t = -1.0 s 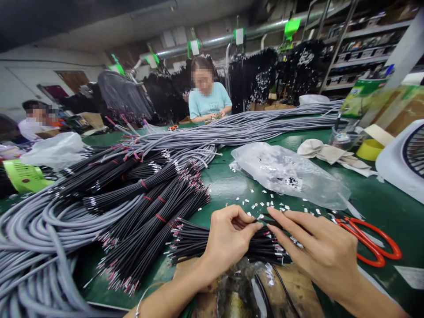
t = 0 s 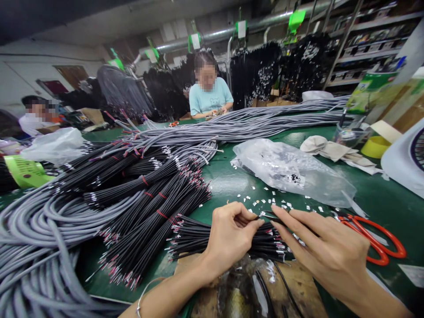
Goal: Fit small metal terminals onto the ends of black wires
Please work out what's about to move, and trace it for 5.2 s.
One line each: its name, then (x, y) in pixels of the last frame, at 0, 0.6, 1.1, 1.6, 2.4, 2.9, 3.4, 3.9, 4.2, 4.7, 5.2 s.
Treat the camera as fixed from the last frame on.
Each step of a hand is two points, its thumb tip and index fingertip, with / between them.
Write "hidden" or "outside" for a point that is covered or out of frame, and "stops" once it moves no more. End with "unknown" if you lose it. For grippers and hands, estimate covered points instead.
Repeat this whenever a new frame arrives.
small black thread snips: (274, 218) (275, 223) (285, 223) (283, 220) (304, 201) (289, 213) (286, 221) (280, 224) (283, 230) (280, 231) (284, 229)
bunch of short black wires: (227, 238) (227, 238) (227, 238) (227, 238) (233, 233) (232, 227) (232, 228) (232, 230) stops
left hand: (262, 220)/(251, 227) (263, 221)/(256, 228) (266, 226)/(268, 229) (268, 229)/(261, 228) (243, 242)/(248, 223) (247, 222)/(258, 221) (261, 232)/(256, 229) (262, 234)/(261, 229) (264, 238)/(261, 231) stops
right hand: (283, 224)/(277, 208) (277, 229)/(270, 214) (274, 220)/(269, 218) (267, 215)/(272, 227) (314, 206)/(296, 192) (296, 216)/(281, 209) (291, 224)/(279, 215) (288, 231)/(277, 225) (289, 234)/(276, 226) (286, 240)/(275, 230) (285, 233)/(275, 223)

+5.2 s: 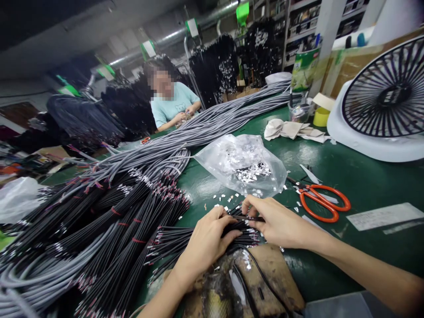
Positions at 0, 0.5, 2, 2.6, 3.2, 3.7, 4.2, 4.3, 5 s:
small black thread snips: (253, 218) (252, 219) (257, 205) (255, 206) (252, 208) (250, 210) (247, 218) (248, 222) (264, 247)
bunch of short black wires: (212, 235) (211, 236) (213, 236) (211, 237) (212, 236) (209, 236) (206, 225) (199, 226) (209, 228)
left hand: (238, 231)/(239, 226) (241, 230)/(239, 230) (231, 230)/(238, 223) (232, 230)/(241, 221) (229, 226)/(236, 220) (233, 227)/(235, 226) (225, 208)/(226, 213) (217, 203)/(217, 204) (232, 211)/(233, 216)
right hand: (255, 221)/(245, 215) (244, 224)/(240, 222) (247, 207)/(244, 206) (247, 207)/(245, 207) (253, 212)/(245, 208) (246, 214)/(239, 212) (238, 217)/(228, 215) (243, 224)/(231, 225) (271, 241)/(259, 252)

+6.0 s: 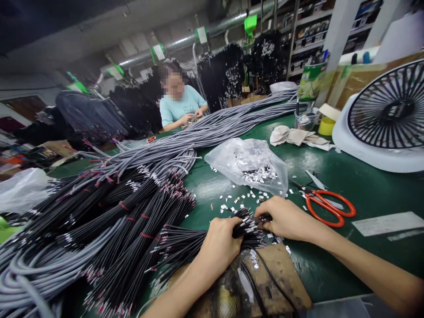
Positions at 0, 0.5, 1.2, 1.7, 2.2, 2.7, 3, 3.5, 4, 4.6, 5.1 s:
small black thread snips: (263, 218) (258, 215) (256, 211) (265, 201) (265, 202) (265, 201) (264, 202) (271, 206) (250, 217) (260, 213) (264, 209)
bunch of short black wires: (229, 232) (229, 229) (227, 227) (225, 225) (226, 223) (224, 228) (226, 227) (225, 219) (214, 213) (219, 216) (225, 221)
left hand: (236, 233)/(246, 236) (242, 227)/(247, 224) (241, 224)/(239, 228) (240, 224)/(237, 219) (243, 218)/(243, 218) (249, 227)/(245, 222) (246, 226)/(244, 220) (237, 214)/(240, 211) (227, 201)/(226, 203) (233, 203)/(230, 207) (244, 215)/(241, 215)
right hand: (266, 224)/(259, 226) (258, 218)/(251, 217) (262, 212)/(255, 213) (267, 202)/(259, 200) (264, 203)/(256, 204) (265, 202)/(256, 202) (266, 205)/(257, 203) (267, 203)/(255, 200) (255, 216)/(233, 200) (256, 212)/(239, 203) (248, 208)/(245, 213)

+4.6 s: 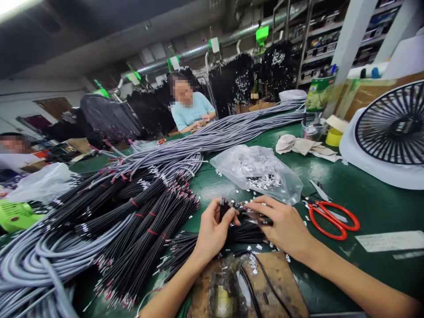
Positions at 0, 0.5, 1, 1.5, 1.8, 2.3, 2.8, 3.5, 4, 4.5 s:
bunch of short black wires: (221, 219) (227, 224) (232, 228) (232, 229) (230, 227) (223, 220) (224, 221) (223, 221) (227, 226) (224, 219)
left hand: (235, 208)/(232, 211) (245, 220)/(242, 220) (248, 226)/(246, 233) (252, 232)/(247, 231) (247, 228)/(247, 226) (240, 214)/(239, 222) (241, 216)/(235, 230) (240, 217)/(237, 227) (249, 227)/(244, 240) (243, 215)/(239, 224)
right hand: (257, 218)/(241, 208) (250, 213)/(246, 218) (252, 214)/(249, 217) (249, 214)/(245, 218) (250, 216)/(245, 220) (252, 214)/(245, 216) (250, 216)/(244, 204) (250, 216)/(242, 213) (250, 218)/(251, 226) (254, 210)/(254, 219)

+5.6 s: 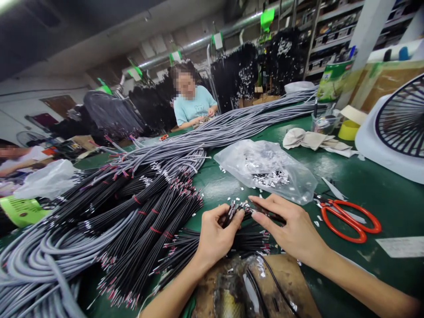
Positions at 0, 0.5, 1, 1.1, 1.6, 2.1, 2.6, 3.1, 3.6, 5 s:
small black thread snips: (270, 214) (271, 217) (275, 215) (274, 214) (269, 218) (271, 214) (272, 215) (279, 215) (271, 220) (271, 210)
bunch of short black wires: (228, 218) (228, 221) (228, 220) (230, 223) (231, 221) (236, 224) (234, 221) (225, 212) (233, 214) (237, 219)
left hand: (243, 211)/(235, 227) (245, 215)/(234, 230) (247, 214)/(243, 229) (249, 217)/(244, 232) (255, 220)/(244, 224) (254, 224)/(248, 232) (253, 219)/(247, 234) (248, 210)/(242, 219) (249, 213)/(248, 222) (250, 219)/(243, 228)
right hand: (255, 214)/(249, 199) (256, 214)/(246, 208) (257, 215)/(249, 208) (256, 215)/(250, 208) (252, 218)/(255, 227) (256, 211)/(257, 219) (258, 213)/(254, 217) (261, 216)/(263, 225) (257, 222)/(252, 216) (257, 214)/(250, 204)

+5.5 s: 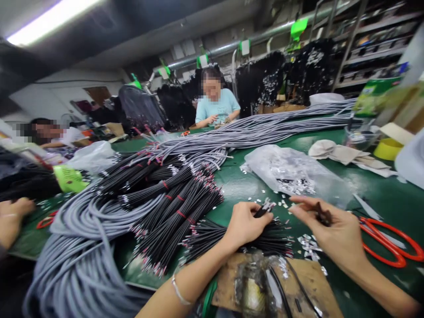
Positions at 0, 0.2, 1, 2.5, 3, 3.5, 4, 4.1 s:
small black thread snips: (321, 215) (295, 226) (294, 214) (297, 221) (292, 218) (297, 214) (294, 216) (293, 216)
bunch of short black wires: (260, 212) (257, 213) (252, 209) stops
left hand: (271, 215)/(261, 226) (270, 214)/(266, 221) (267, 203)/(266, 211) (269, 210)/(262, 214) (269, 208)/(255, 215) (271, 209)/(267, 223) (274, 213)/(266, 218) (272, 210)/(265, 216)
right hand: (294, 208)/(284, 205) (290, 219)/(275, 207) (283, 211)/(272, 202) (279, 214)/(267, 204) (276, 211)/(267, 202) (278, 210)/(270, 201) (276, 211)/(278, 219) (275, 209)/(275, 218)

